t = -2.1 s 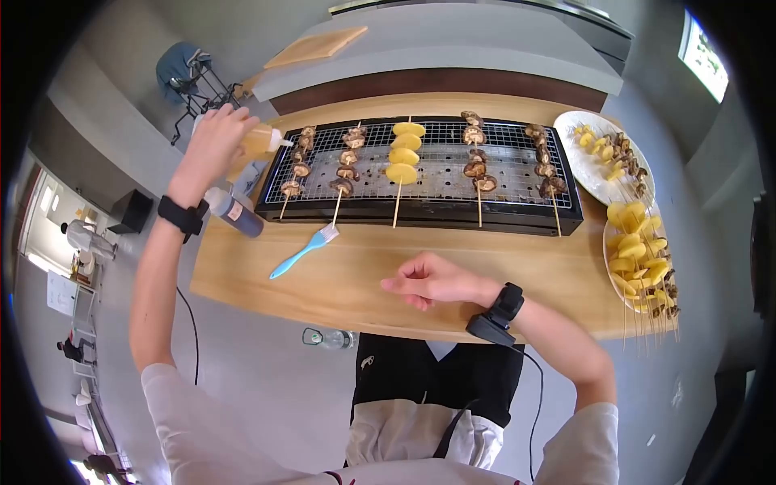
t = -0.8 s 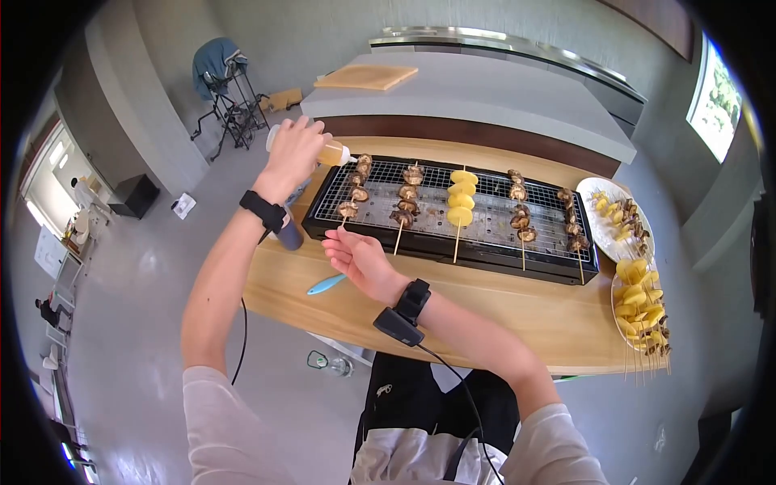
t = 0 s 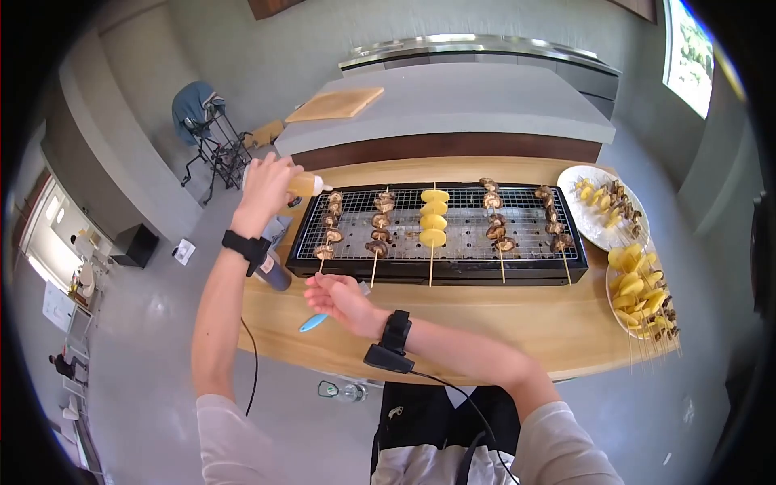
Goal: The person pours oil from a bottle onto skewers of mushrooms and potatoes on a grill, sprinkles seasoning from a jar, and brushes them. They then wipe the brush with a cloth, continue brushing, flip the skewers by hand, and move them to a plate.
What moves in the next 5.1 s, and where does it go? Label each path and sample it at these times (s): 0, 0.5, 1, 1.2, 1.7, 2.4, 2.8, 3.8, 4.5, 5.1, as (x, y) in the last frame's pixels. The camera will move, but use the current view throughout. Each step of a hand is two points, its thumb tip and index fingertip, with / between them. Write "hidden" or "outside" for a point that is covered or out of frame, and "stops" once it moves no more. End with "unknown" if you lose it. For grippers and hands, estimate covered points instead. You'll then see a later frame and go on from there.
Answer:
squeeze bottle of yellow oil: (289, 182) (272, 236) (309, 174) (326, 178) (342, 194) (345, 190) (335, 219) (392, 167) (401, 165) (389, 206)
left hand: (286, 194)/(297, 171) (263, 253)/(283, 225) (301, 188)/(316, 161) (319, 193)/(333, 162) (331, 202)/(356, 182) (335, 196)/(357, 179) (321, 225)/(347, 206) (384, 174)/(404, 154) (392, 179)/(412, 155) (383, 226)/(401, 188)
right hand: (319, 273)/(308, 284) (318, 275)/(308, 284) (318, 298)/(308, 300) (355, 294)/(344, 304) (377, 272)/(358, 281) (372, 278)/(356, 282) (371, 279)/(356, 283) (437, 278)/(421, 278) (439, 280)/(424, 280) (437, 285)/(421, 284)

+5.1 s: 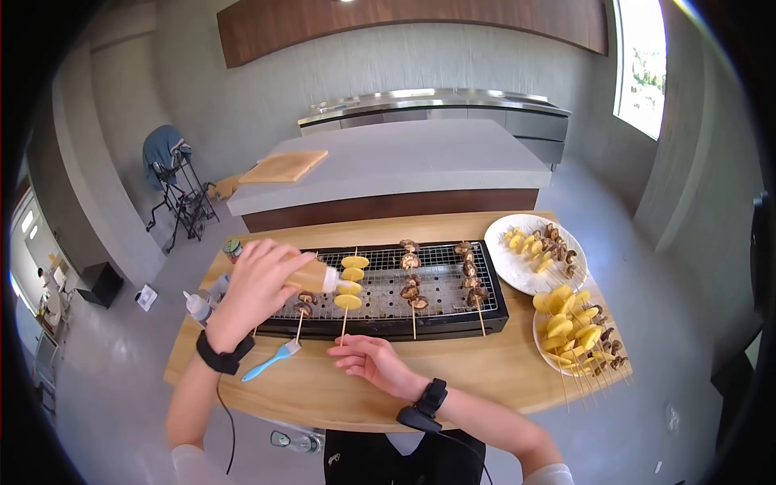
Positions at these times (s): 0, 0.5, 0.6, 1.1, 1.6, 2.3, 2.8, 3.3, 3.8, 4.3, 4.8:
squeeze bottle of yellow oil: (298, 273) (353, 219) (363, 222) (383, 235) (414, 253) (437, 247) (450, 237) (313, 321) (180, 348) (184, 331) (180, 330)
left hand: (294, 290)/(307, 257) (355, 228)/(371, 204) (362, 228)/(377, 208) (373, 245)/(391, 224) (402, 269)/(418, 236) (425, 252)/(442, 235) (444, 244)/(453, 219) (335, 318)/(320, 280) (178, 343)/(171, 332) (186, 326)/(179, 320) (187, 323)/(176, 316)
right hand: (350, 341)/(338, 341) (409, 324)/(385, 334) (413, 321)/(390, 333) (421, 319)/(402, 327) (415, 323)/(393, 335) (492, 327)/(467, 332) (488, 331)/(475, 336) (489, 326)/(474, 336) (473, 334)/(448, 341) (459, 341)/(439, 346) (453, 334)/(444, 358)

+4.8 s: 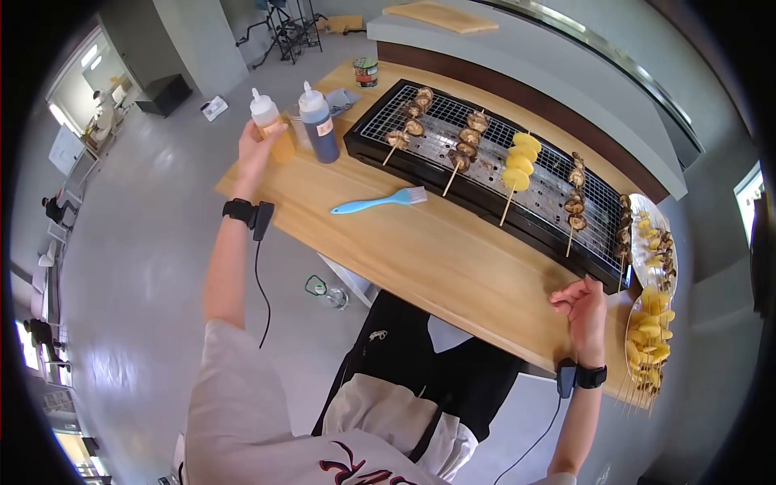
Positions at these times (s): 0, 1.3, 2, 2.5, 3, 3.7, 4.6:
squeeze bottle of yellow oil: (273, 130) (286, 108) stops
squeeze bottle of dark sauce: (320, 126) (317, 128) (259, 131) (275, 123) stops
clear seasoning jar with metal lid: (301, 131) (301, 131) (301, 131) (301, 131) (301, 131) (323, 130) (319, 119)
left hand: (284, 125)/(268, 115) (332, 134)/(307, 120) (270, 138)/(250, 132) (280, 158)/(255, 145) (328, 114)/(303, 95) (340, 127)/(294, 102) (337, 125)/(310, 101)
right hand: (590, 275)/(571, 293) (579, 279)/(561, 274) (573, 282)/(556, 283) (572, 282)/(556, 283) (574, 286)/(560, 277) (582, 282)/(558, 277) (579, 279)/(558, 276)

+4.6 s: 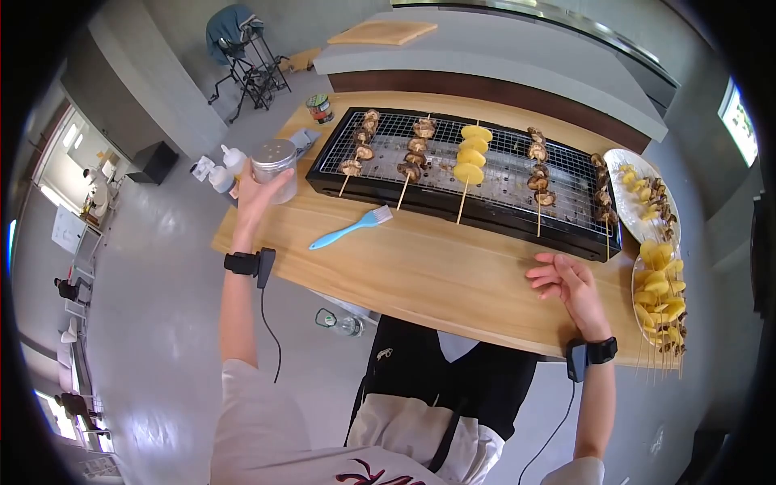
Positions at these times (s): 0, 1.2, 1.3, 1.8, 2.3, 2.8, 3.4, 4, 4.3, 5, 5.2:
clear seasoning jar with metal lid: (276, 169) (344, 112) (340, 96) (347, 95) (388, 87) (414, 104) (445, 98) (473, 126) (481, 108) (542, 106) (554, 131)
left hand: (291, 171)/(266, 153) (318, 118)/(358, 86) (315, 115)/(358, 80) (328, 107)/(361, 75) (371, 106)/(399, 63) (388, 107)/(431, 86) (425, 118)/(462, 78) (451, 126)/(491, 109) (447, 108)/(496, 82) (522, 114)/(558, 85) (528, 135)/(572, 110)

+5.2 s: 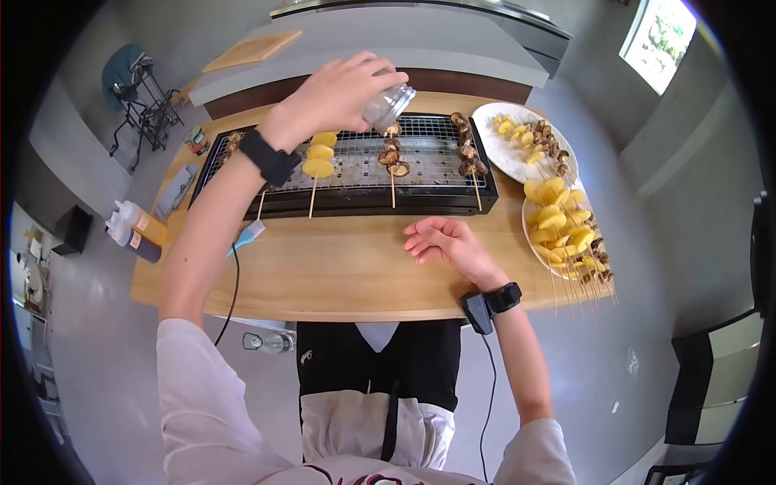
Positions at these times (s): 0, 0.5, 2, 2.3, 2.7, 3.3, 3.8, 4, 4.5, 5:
clear seasoning jar with metal lid: (383, 103) (379, 116) (472, 110) (481, 112) (485, 120) (472, 97) (422, 69) (335, 62) (173, 168) (185, 181)
left hand: (361, 115)/(401, 77) (360, 131)/(399, 89) (446, 103)/(492, 93) (452, 112)/(503, 100) (460, 120)/(510, 113) (453, 100)/(490, 81) (420, 98)/(421, 41) (346, 89)/(325, 37) (181, 162)/(166, 156) (196, 187)/(188, 181)

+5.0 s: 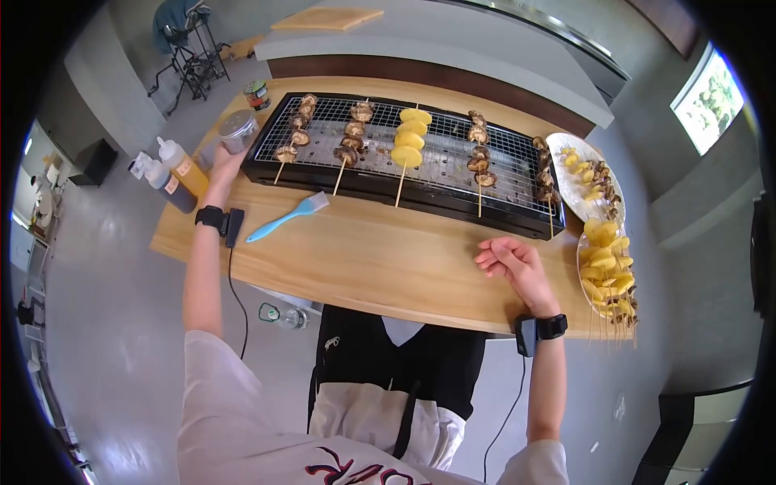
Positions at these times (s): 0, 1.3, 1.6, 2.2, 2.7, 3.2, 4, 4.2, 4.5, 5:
blue basting brush: (289, 217) (340, 223) (389, 235) (403, 233) (400, 229) (387, 230) stops
gray cloth: (212, 154) (212, 154) (212, 154) (212, 154) (212, 154) (214, 137) (217, 120) (203, 99) (245, 110) (441, 236)
left hand: (252, 142)/(243, 134) (321, 239)/(313, 238) (370, 244)/(363, 238) (366, 240)/(367, 236) (362, 233)/(366, 233) (231, 155)/(235, 165) (206, 119)/(200, 119) (194, 93)/(186, 91) (235, 111)/(215, 108) (423, 267)/(425, 245)
right hand: (497, 245)/(482, 248) (494, 246)/(480, 250) (493, 248)/(481, 248) (501, 407)/(482, 374) (502, 388)/(468, 357) (447, 277)/(429, 268) (449, 276)/(420, 273) (448, 276)/(421, 274) (454, 274)/(417, 264) (466, 312)/(421, 249)

